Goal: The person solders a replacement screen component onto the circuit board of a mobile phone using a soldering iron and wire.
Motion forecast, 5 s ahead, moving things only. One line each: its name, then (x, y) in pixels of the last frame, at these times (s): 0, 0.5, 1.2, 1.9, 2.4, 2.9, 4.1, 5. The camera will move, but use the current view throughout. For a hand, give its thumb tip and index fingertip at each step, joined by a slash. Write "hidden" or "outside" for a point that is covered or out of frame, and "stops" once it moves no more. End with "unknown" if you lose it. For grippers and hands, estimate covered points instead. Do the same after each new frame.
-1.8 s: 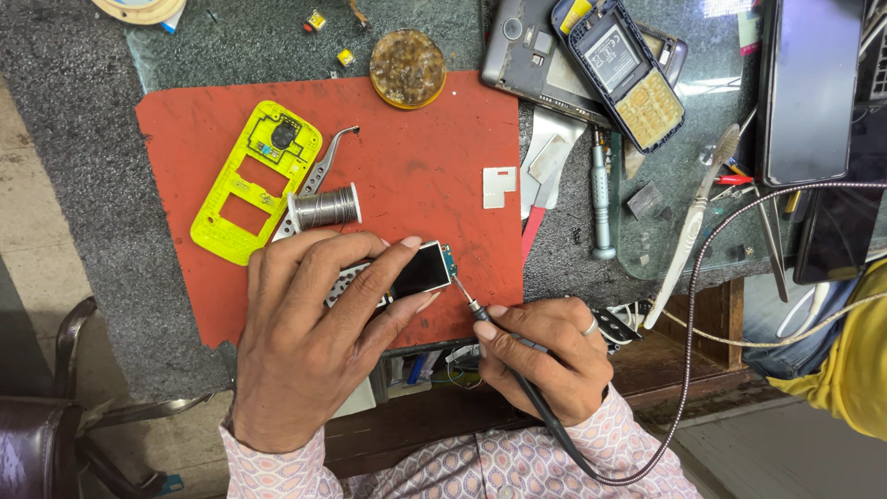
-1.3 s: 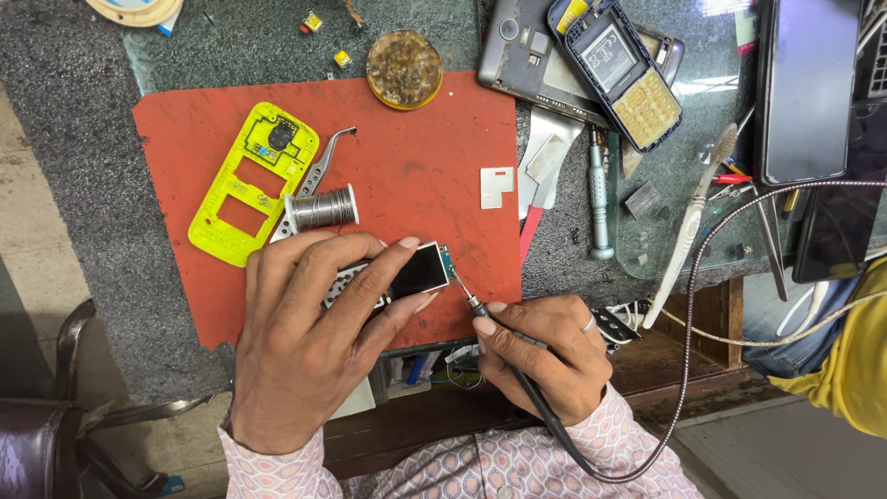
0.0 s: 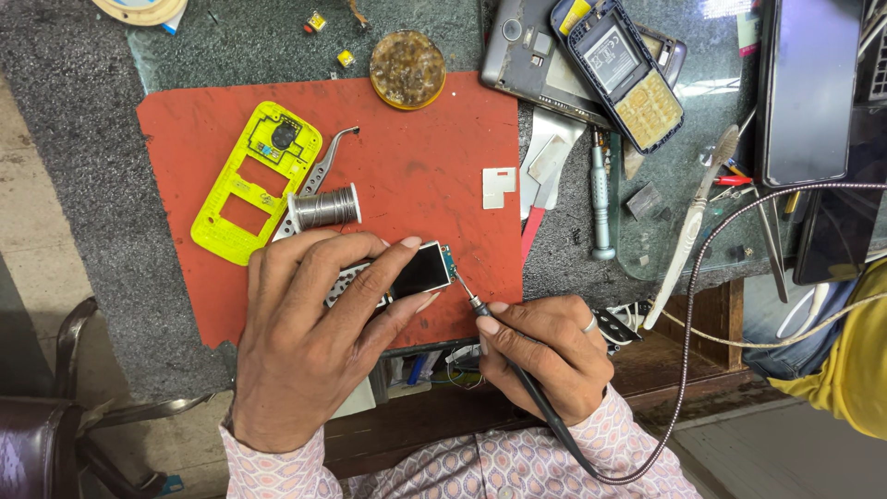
black soldering iron with cord: (528, 378) (529, 378) (529, 378) (529, 377) (529, 377) (563, 382) (615, 394) (592, 379)
right hand: (484, 329)/(486, 322) (485, 327)/(487, 322) (485, 327)/(486, 320) (487, 326)/(488, 319) (485, 325)/(488, 319) (528, 326)/(547, 318) (531, 328)/(544, 310) (506, 317)/(516, 304)

